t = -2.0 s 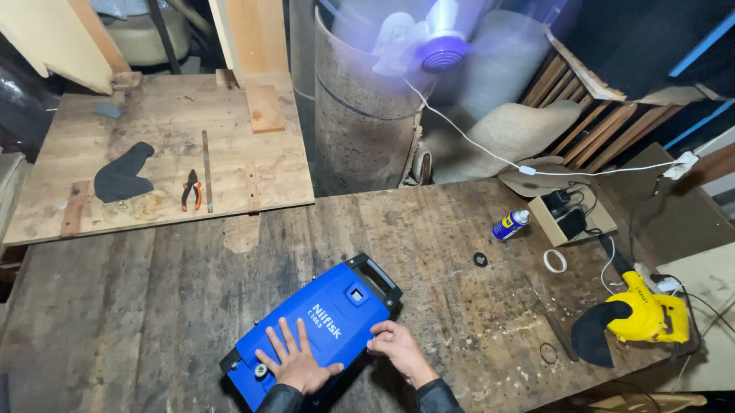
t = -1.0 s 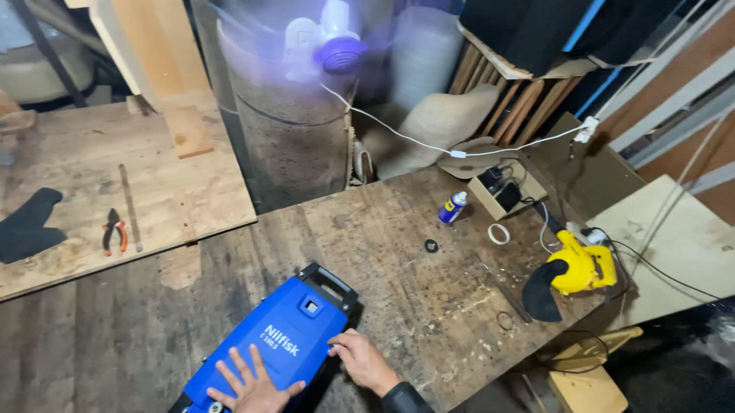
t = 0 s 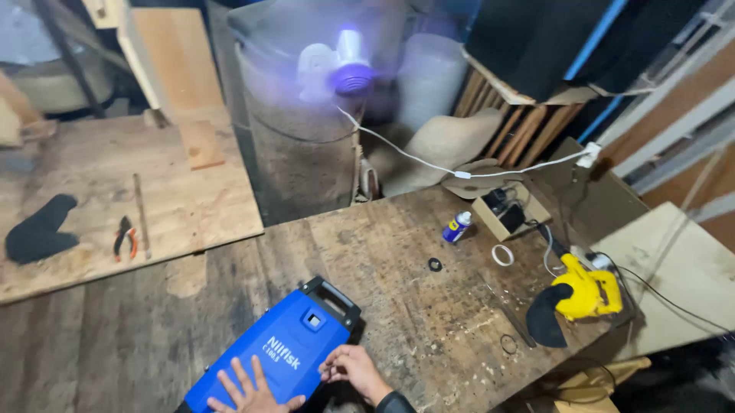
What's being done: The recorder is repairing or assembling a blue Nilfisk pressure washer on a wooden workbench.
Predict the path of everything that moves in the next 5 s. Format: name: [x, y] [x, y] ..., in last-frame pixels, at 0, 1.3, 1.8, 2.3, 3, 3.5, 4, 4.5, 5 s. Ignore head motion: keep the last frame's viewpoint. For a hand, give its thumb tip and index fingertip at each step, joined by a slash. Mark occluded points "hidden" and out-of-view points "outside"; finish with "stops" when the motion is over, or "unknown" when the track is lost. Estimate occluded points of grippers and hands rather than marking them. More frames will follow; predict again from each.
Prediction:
blue Nilfisk pressure washer: [273, 363] [275, 354] [280, 355] [285, 356] [290, 386] [274, 365] stops
metal hex key: [325, 371] hidden hidden hidden hidden hidden hidden [351, 354] [342, 363]
left hand: [302, 402]/[250, 358] [294, 379]/[251, 352] unknown
right hand: [336, 360]/[330, 363] [326, 364]/[331, 364] [324, 364]/[333, 365] [336, 373]/[344, 375] [335, 359]/[339, 358] [336, 361]/[340, 359] [336, 353]/[340, 358] [358, 361]/[353, 352] [347, 363]/[347, 363]

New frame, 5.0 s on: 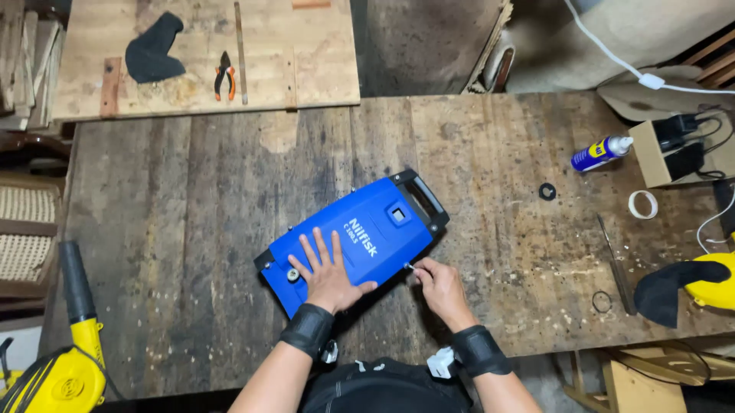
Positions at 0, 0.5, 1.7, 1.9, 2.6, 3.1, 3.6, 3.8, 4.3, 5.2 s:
metal hex key: [412, 267] [413, 270] [406, 270] [404, 269] [400, 272] [396, 275] [404, 277] [405, 279] [415, 267] [419, 264]
right hand: [418, 269]/[417, 268] [420, 271]/[422, 274] [410, 271]/[426, 259] [410, 270]/[417, 253] [381, 252]/[381, 245] [364, 294]/[372, 286] [408, 301]/[398, 294] [416, 302]/[408, 290] [430, 264]/[426, 260] [374, 266]/[374, 253]

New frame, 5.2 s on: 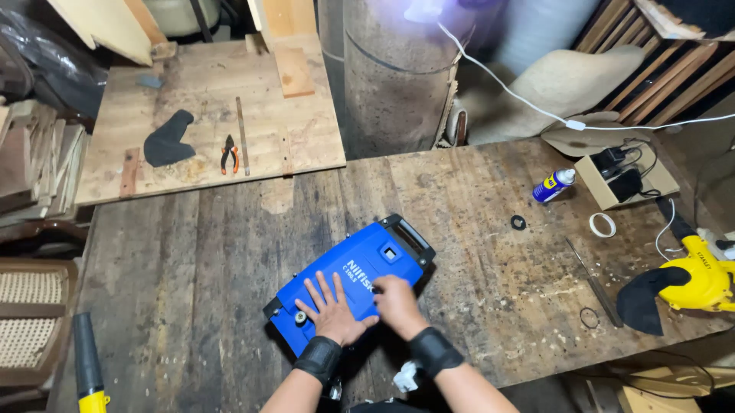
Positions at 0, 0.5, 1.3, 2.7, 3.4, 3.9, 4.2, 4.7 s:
right hand: [376, 296]/[375, 283] [437, 278]/[437, 278] [429, 277]/[429, 277] [422, 280]/[424, 277] [430, 275]/[436, 271] [432, 279]/[435, 277] [433, 281]/[437, 279] [423, 273]/[425, 270]

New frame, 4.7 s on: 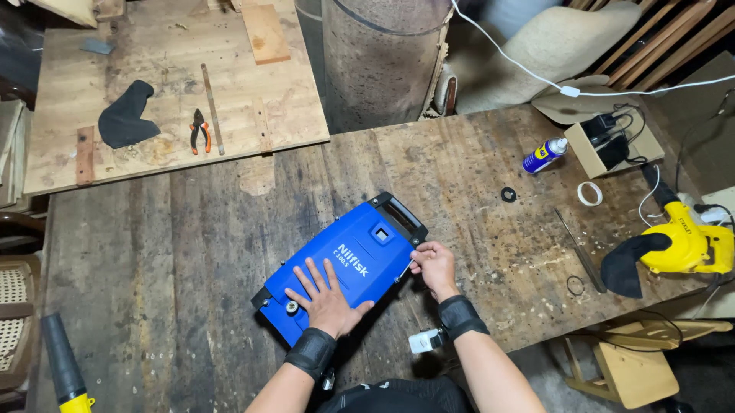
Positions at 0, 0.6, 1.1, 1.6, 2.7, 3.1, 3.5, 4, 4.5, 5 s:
blue Nilfisk pressure washer: [340, 270] [340, 271] [339, 267] [339, 267] [341, 269] [351, 271] [334, 311] [358, 285] [368, 296] [374, 297]
metal hex key: [405, 270] [400, 275] [394, 281] [412, 282] [418, 266] [437, 289] [449, 327] [449, 325] [478, 318] [463, 323]
left hand: [372, 305]/[320, 260] [371, 304]/[320, 259] [372, 302]/[321, 258] [373, 303]/[321, 258] [373, 304]/[322, 258] [398, 301]/[368, 246] [416, 285]/[387, 246] [431, 299]/[435, 284] [410, 314]/[389, 254] [420, 321]/[386, 251]
right hand: [413, 252]/[416, 249] [376, 262]/[379, 259] [381, 300]/[384, 298] [426, 289]/[424, 285] [434, 260]/[432, 256] [451, 278]/[444, 272] [460, 310]/[451, 306] [462, 321]/[459, 321] [487, 314]/[484, 315] [477, 330]/[477, 329]

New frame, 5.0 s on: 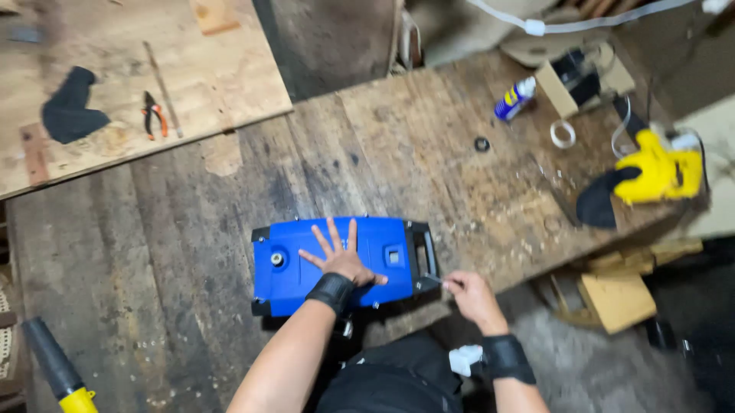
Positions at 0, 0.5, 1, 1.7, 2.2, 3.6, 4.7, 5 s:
metal hex key: [433, 279] [432, 287] [430, 289] [429, 284] [429, 288] [427, 281] [416, 277] [418, 280]
right hand: [446, 284]/[447, 282] [446, 292]/[445, 288] [444, 293]/[443, 289] [441, 287]/[440, 283] [441, 292]/[441, 289] [438, 276]/[438, 272] [417, 259]/[410, 254] [398, 278]/[393, 277]

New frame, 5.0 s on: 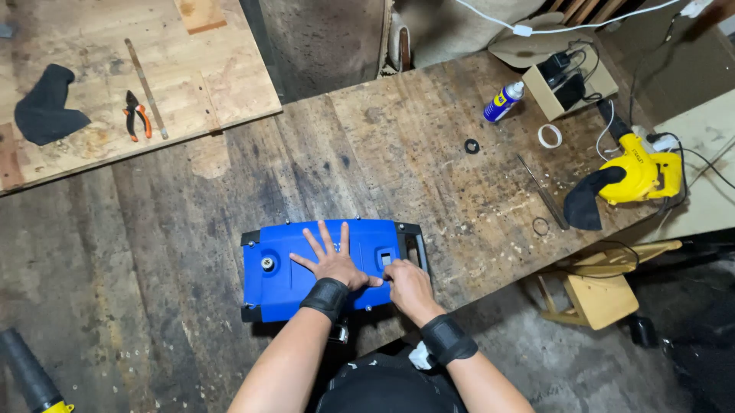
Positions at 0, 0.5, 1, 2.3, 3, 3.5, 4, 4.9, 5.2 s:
metal hex key: [412, 282] [416, 288] [425, 289] [422, 288] [423, 286] [422, 283] [415, 277] [415, 287] [422, 301]
right hand: [392, 280]/[387, 279] [399, 313]/[402, 306] [443, 298]/[436, 283] [432, 289]/[430, 285] [432, 288]/[431, 282] [429, 280]/[428, 278] [417, 259]/[411, 252] [397, 307]/[402, 303] [427, 313]/[424, 303]

